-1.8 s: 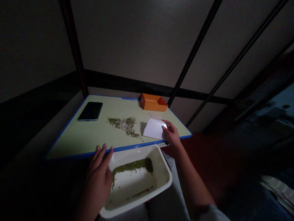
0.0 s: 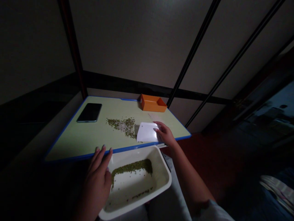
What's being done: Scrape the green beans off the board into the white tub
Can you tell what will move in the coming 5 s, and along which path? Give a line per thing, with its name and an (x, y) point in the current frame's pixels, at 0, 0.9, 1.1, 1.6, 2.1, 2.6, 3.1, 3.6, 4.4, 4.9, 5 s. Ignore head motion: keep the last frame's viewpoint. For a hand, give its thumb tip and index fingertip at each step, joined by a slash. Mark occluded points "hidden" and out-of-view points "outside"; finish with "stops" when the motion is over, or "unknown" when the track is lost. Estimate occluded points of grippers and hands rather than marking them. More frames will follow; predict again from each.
white plastic scraper: (148, 133) (155, 127) (159, 131) (141, 147) (145, 136) (149, 137) (158, 134) (147, 128) (151, 139) (159, 138) (162, 137)
right hand: (154, 129)/(153, 123) (162, 127)/(163, 122) (166, 134)/(168, 128) (155, 154)/(146, 150) (157, 145)/(147, 136) (159, 146)/(150, 138) (166, 143)/(159, 134) (156, 136)/(147, 129) (162, 147)/(154, 140) (166, 144)/(161, 139) (168, 143)/(163, 138)

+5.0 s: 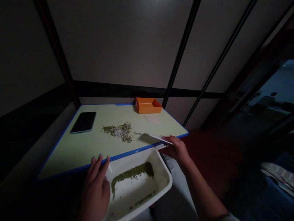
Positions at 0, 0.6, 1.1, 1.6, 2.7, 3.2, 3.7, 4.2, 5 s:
white plastic scraper: (160, 139) (156, 141) (154, 141) (151, 140) (154, 141) (150, 142) (150, 139) (149, 133) (156, 133)
right hand: (167, 144)/(161, 139) (164, 147)/(159, 142) (164, 148)/(157, 143) (161, 146)/(154, 142) (164, 148)/(157, 142) (162, 149)/(153, 144) (162, 147)/(152, 142) (160, 139)/(151, 135) (164, 139)/(157, 134)

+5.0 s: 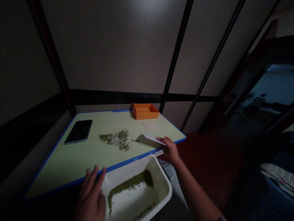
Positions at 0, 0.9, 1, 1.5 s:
white plastic scraper: (154, 139) (149, 147) stops
right hand: (163, 145)/(155, 140) (160, 153)/(152, 150) (161, 153)/(153, 149) (161, 151)/(153, 147)

